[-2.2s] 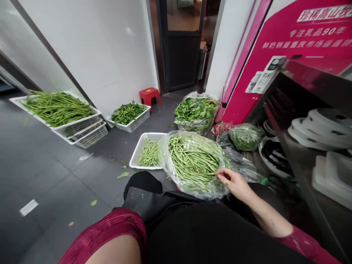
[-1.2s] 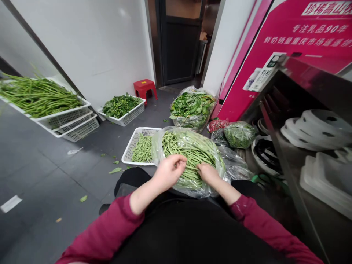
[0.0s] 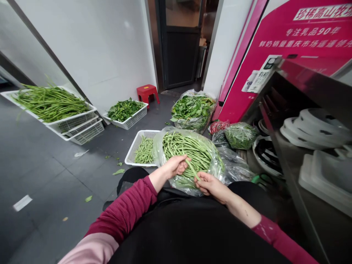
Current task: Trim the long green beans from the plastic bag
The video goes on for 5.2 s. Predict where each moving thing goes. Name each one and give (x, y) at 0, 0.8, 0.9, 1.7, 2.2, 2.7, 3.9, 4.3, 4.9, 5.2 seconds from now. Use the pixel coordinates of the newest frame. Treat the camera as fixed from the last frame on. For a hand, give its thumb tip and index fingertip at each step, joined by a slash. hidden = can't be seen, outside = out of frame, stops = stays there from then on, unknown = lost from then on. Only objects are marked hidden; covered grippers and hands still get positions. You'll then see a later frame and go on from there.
handful of snapped green bean pieces: (193, 171) (201, 179) (201, 181) (199, 173) (201, 168) hidden (221, 157) (223, 160) (228, 164) (218, 164)
bunch of long green beans: hidden hidden hidden hidden hidden hidden (186, 151) (187, 151) (186, 144) (200, 151)
left hand: (188, 156)/(189, 161) (195, 165)/(193, 168) (193, 164)/(191, 165) (194, 171)/(192, 172) (190, 187)/(191, 184) (191, 190)/(191, 184) (186, 158)/(182, 160) (188, 159)/(186, 160) (186, 152)/(184, 152) (187, 154)/(188, 152)
right hand: (197, 181)/(196, 181) (197, 169)/(196, 176) (196, 171)/(196, 179) (198, 167)/(200, 174) (199, 170)/(198, 170) (204, 189)/(200, 181) (217, 153)/(214, 154) unknown

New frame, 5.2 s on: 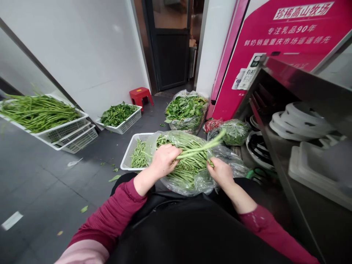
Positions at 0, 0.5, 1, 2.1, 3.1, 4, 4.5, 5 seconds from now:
handful of snapped green bean pieces: (211, 164) (202, 173) (205, 176) (202, 183) (198, 184) (203, 172) (204, 167) (205, 173)
bunch of long green beans: (191, 152) (181, 145) (175, 151) (176, 154) (181, 163) (178, 165) (180, 163) (169, 158)
left hand: (179, 156)/(180, 154) (174, 155)/(173, 156) (172, 157)/(170, 160) (177, 159)/(173, 162) (186, 167)/(182, 172) (182, 168)/(188, 171) (179, 171)/(186, 175) (173, 162)/(176, 166)
right hand: (208, 162)/(209, 167) (199, 161)/(200, 171) (198, 168)/(198, 175) (193, 175)/(196, 180) (186, 173)/(186, 178) (197, 158)/(195, 157) (199, 154)/(201, 157) (197, 157)/(198, 164)

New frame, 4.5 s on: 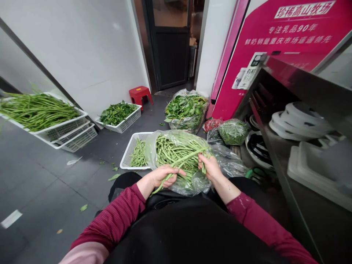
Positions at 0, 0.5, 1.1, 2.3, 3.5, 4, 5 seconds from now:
handful of snapped green bean pieces: (203, 166) (204, 172) (203, 177) (197, 176) (196, 171) (202, 168) (204, 179)
bunch of long green beans: (179, 163) (168, 158) (171, 157) (179, 155) (182, 165) (176, 161) (182, 150)
left hand: (179, 170)/(185, 174) (173, 162)/(175, 165) (173, 164)/(172, 168) (181, 162)/(176, 168) (187, 172)/(188, 174) (179, 165)/(178, 169) (181, 157)/(183, 159)
right hand: (199, 154)/(200, 156) (197, 157)/(198, 164) (194, 170)/(195, 173) (192, 163)/(193, 169) (187, 164)/(187, 166) (194, 163)/(193, 161) (196, 174)/(195, 174)

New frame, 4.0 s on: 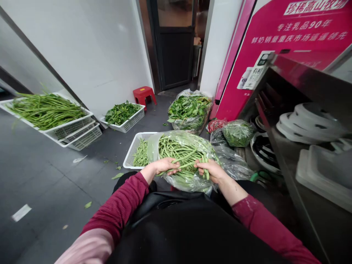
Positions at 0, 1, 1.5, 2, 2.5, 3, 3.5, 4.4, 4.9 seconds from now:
handful of snapped green bean pieces: (205, 169) (207, 181) (204, 184) (198, 177) (212, 169) (215, 163) (215, 164) (209, 167) (204, 178)
bunch of long green beans: (179, 162) (185, 151) (176, 153) (186, 150) (185, 155) (192, 163) (187, 162) (187, 165) (182, 167)
left hand: (182, 166)/(181, 170) (184, 158)/(186, 159) (183, 156)/(181, 158) (190, 161)/(187, 164) (185, 165)/(181, 168) (181, 172)/(177, 175) (172, 170)/(169, 172) (169, 171)/(164, 170) (173, 167)/(170, 163)
right hand: (197, 164)/(197, 162) (199, 176)/(198, 175) (195, 178)/(195, 183) (195, 165)/(194, 169) (206, 161)/(208, 163) (210, 156)/(210, 155) (208, 159)/(208, 156) (200, 159)/(202, 160) (195, 173)/(195, 176)

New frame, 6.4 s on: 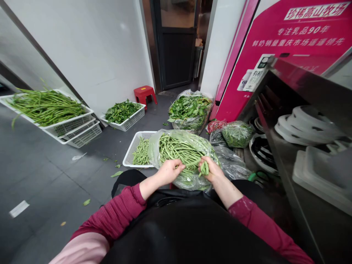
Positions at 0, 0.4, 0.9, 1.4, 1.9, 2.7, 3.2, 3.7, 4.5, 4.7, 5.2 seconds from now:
clear plastic bag of long green beans: (184, 158) (184, 158) (183, 162) (177, 164) (174, 156) (188, 158) (188, 155) (189, 154) (191, 156) stops
handful of snapped green bean pieces: (204, 169) (198, 176) (203, 161) (153, 142) hidden hidden hidden hidden hidden hidden hidden
few long green beans: hidden hidden hidden hidden hidden hidden hidden (184, 153) (172, 144) stops
left hand: (184, 166)/(180, 171) (188, 166)/(185, 169) (185, 153)/(184, 159) (187, 176)/(186, 167) (173, 174)/(175, 175) (185, 187)/(187, 176) (208, 186)/(212, 185) (188, 155)/(191, 154) (167, 139)/(169, 140) stops
right hand: (199, 157)/(202, 161) (193, 166)/(191, 168) (200, 152)/(202, 150) (146, 137)/(147, 137) (163, 153)/(163, 155) (201, 196)/(198, 196) (211, 202)/(204, 200) (207, 193)/(201, 194) (202, 165)/(203, 167) (205, 165)/(201, 173) (202, 173)/(204, 175)

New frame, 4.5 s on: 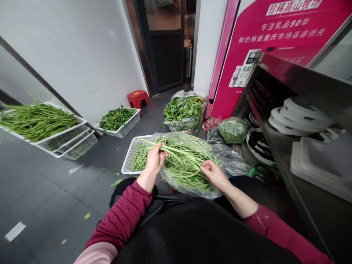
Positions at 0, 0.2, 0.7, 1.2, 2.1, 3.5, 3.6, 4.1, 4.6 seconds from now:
few long green beans: (168, 149) (168, 149) (169, 150) (173, 152) (177, 168) (180, 173) (180, 174) (190, 164) (199, 164)
left hand: (162, 144)/(165, 144) (161, 143)/(163, 143) (163, 144)/(165, 145) (164, 142)/(166, 145) (184, 156)/(184, 166) (194, 168)/(189, 170) (194, 166)/(188, 169) (191, 167)/(191, 168) (173, 162)/(172, 164)
right hand: (201, 167)/(202, 168) (203, 167)/(200, 175) (201, 175)/(203, 177) (198, 164)/(196, 174) unknown

